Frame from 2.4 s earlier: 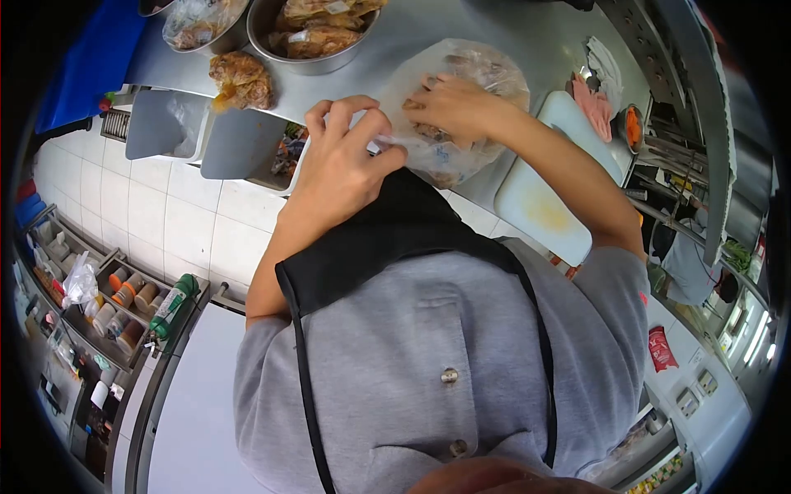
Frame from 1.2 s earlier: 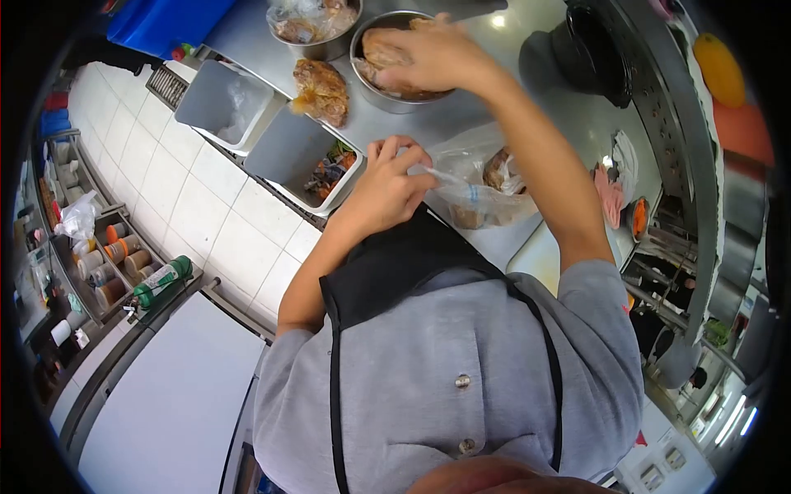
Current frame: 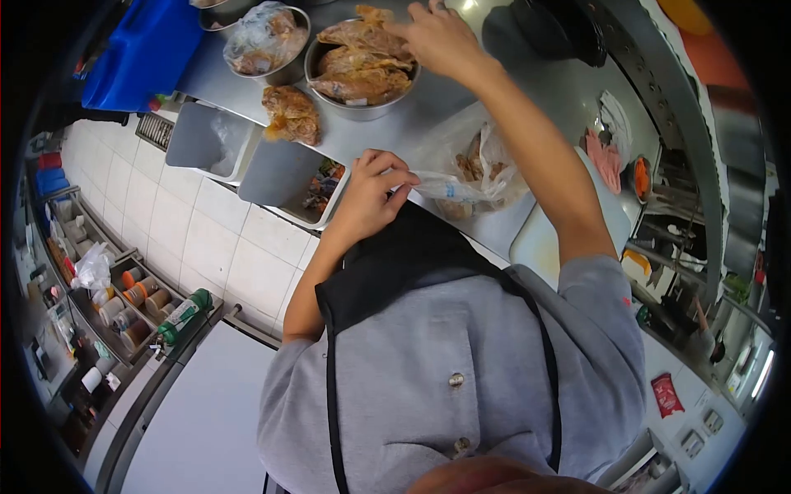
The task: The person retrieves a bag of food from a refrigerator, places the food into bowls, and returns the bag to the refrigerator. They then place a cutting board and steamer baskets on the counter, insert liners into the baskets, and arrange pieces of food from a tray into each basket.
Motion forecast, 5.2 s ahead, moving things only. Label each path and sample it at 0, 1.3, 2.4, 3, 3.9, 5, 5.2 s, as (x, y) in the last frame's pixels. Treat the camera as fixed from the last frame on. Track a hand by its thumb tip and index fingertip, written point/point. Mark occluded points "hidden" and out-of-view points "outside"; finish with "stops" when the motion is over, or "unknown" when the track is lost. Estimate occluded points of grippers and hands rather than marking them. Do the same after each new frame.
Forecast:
clear plastic carrier bag of food: (476, 167) (491, 158) (481, 167) stops
plastic-wrapped meat with a yellow knotted end: (290, 115) (286, 121) (355, 83) (376, 72) (332, 22) (367, 29) (372, 25)
plastic-wrapped meat with a white label: (363, 36) (363, 36) (344, 45) (363, 39) (363, 61) stops
left hand: (402, 192)/(413, 185) (275, 134)/(287, 104) (349, 99)/(350, 75) (328, 51)/(329, 47) outside (340, 30)/(335, 24) (330, 14)/outside
right hand: (410, 39)/(402, 23) (478, 190)/(474, 177) (381, 46)/(367, 14) (376, 40)/(369, 35) (384, 52)/(372, 27) (400, 34)/(382, 15) (498, 53)/(490, 27)

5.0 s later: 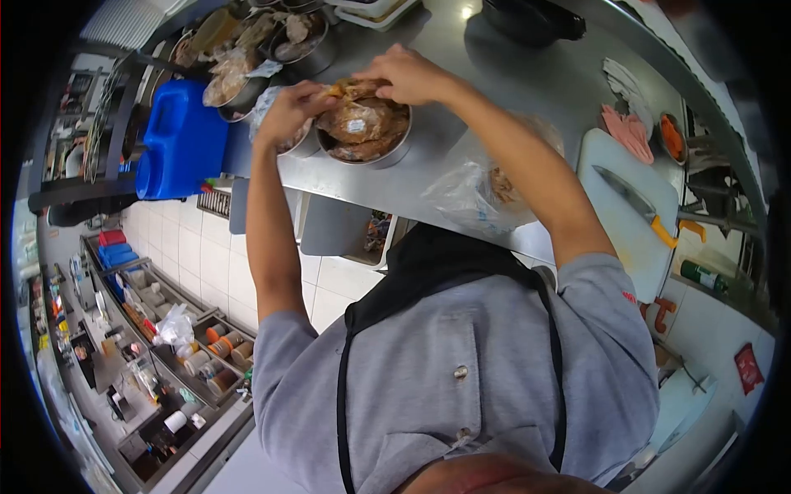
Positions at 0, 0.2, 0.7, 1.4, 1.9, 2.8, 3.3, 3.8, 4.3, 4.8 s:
clear plastic carrier bag of food: (492, 183) (492, 183) (519, 175) (533, 164) (534, 163) (503, 144) (438, 118) (469, 147) (470, 151) (421, 136)
plastic-wrapped meat with a yellow knotted end: (356, 90) (318, 59) stops
left hand: (332, 101)/(327, 94) (314, 94)/(305, 78) (452, 204)/(462, 146) (534, 152)/(538, 139) (415, 153)/(400, 151) (501, 196)/(493, 155) (462, 141)/(451, 116) (475, 127)/(472, 117) (470, 136)/(466, 120) (405, 124)/(415, 115)
right hand: (383, 86)/(361, 75) (462, 73)/(445, 53) (565, 190)/(552, 175) (547, 181)/(571, 143) (571, 141)/(562, 139) (522, 132)/(515, 132) (437, 190)/(442, 175) (467, 139)/(435, 117) (511, 127)/(507, 84) (594, 131)/(591, 127)

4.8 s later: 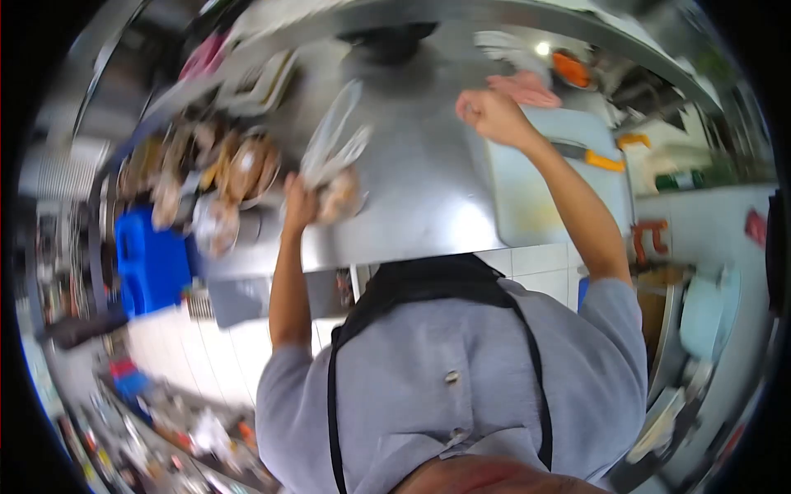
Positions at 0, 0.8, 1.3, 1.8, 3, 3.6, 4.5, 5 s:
clear plastic carrier bag of food: (334, 191) (349, 201) (372, 165) (380, 227) (380, 200) (376, 204) (373, 202) (385, 204)
left hand: (314, 189)/(318, 177) (348, 184)/(351, 172) (315, 155)/(315, 147) (373, 209)/(375, 204) (385, 179)/(389, 176) (380, 183)/(384, 182) (377, 181)/(372, 171) (380, 185)/(382, 175)
right hand: (465, 112)/(462, 109) (380, 183)/(388, 193) (332, 160)/(341, 176) (374, 186)/(366, 184) (393, 177)/(394, 172) (387, 175)/(388, 172) (395, 174)/(391, 169) (398, 188)/(389, 182)

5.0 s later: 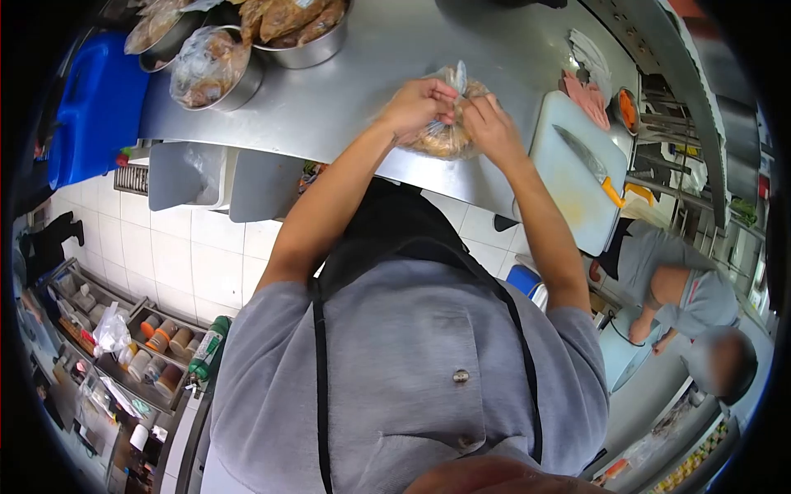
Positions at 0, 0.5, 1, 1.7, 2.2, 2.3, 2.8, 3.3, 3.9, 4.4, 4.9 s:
clear plastic carrier bag of food: (445, 126) (465, 118) (454, 110) (539, 314) (456, 402) (438, 407) (400, 429) (395, 468) (368, 490) outside outside
small steel bowl holding a crumpled bag of food: (215, 69) (215, 69) (214, 74) (292, 80) (495, 283) (486, 297) (444, 371) (436, 426) (398, 472) (397, 479) (394, 484)
left hand: (451, 104)/(454, 96) (455, 106)/(453, 91) (191, 104)/(199, 96) (293, 121)/(291, 105) (501, 290)/(502, 287) (497, 300)/(496, 299) (456, 371)/(455, 369) (443, 427)/(442, 426) (406, 472)/(405, 471) (404, 479)/(403, 478) (403, 482)/(402, 482)
right hand: (468, 119)/(466, 108) (496, 83)/(496, 70) (469, 108)/(477, 92) (511, 278)/(521, 271) (444, 372)/(452, 372) (428, 379)/(435, 381) (393, 415)/(393, 417) (385, 455)/(385, 456) (353, 473)/(350, 473) (353, 484)/(352, 485) (365, 485)/(362, 486)

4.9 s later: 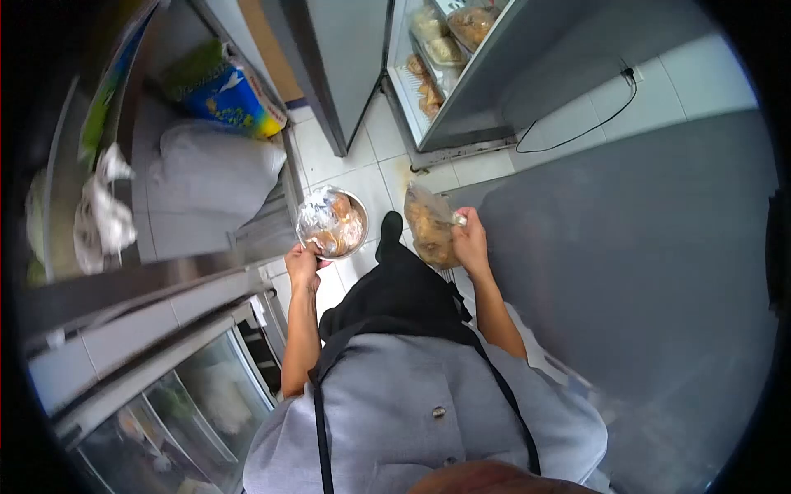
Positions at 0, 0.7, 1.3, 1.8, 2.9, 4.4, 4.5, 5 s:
clear plastic carrier bag of food: (433, 228) (375, 307) (405, 210) (423, 136) (433, 196) stops
small steel bowl holding a crumpled bag of food: (331, 222) (340, 240) (341, 254) (346, 252) (544, 184) (550, 205) stops
left hand: (315, 244)/(318, 244) (299, 256)/(303, 254) (314, 258)/(318, 256) (322, 260)/(324, 260) (495, 183)/(497, 185) (359, 277)/(356, 281) (359, 282)/(357, 286) (364, 274)/(364, 277)
right hand: (455, 222)/(458, 211) (391, 305)/(401, 293) (424, 198)/(430, 188) (449, 119)/(452, 116) (441, 405)/(445, 394) (415, 388)/(419, 380) (419, 392)/(423, 387) (423, 390)/(429, 385)

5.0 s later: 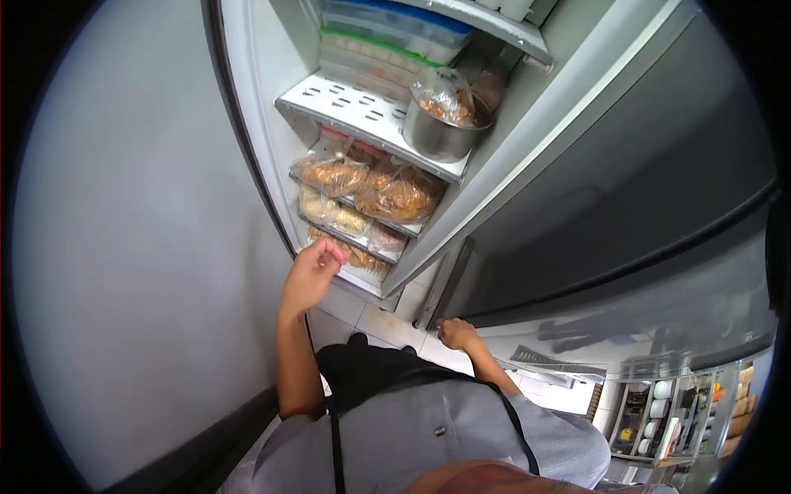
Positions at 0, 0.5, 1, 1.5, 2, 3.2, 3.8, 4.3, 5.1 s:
small steel bowl holding a crumpled bag of food: (445, 117) (445, 117) (445, 117) (445, 117) (445, 117) (327, 69) hidden hidden hidden
left hand: (337, 259)/(339, 261) (377, 80)/(379, 81) (354, 59)/(357, 61) (320, 61)/(326, 61) (349, 50)/(360, 51) (300, 72)/(276, 63) outside unknown
right hand: (442, 335)/(442, 330) (441, 337)/(440, 326) (453, 347)/(453, 336) (442, 330)/(440, 318) (422, 296)/(416, 283) (433, 245)/(423, 227) (440, 273)/(436, 255) unknown

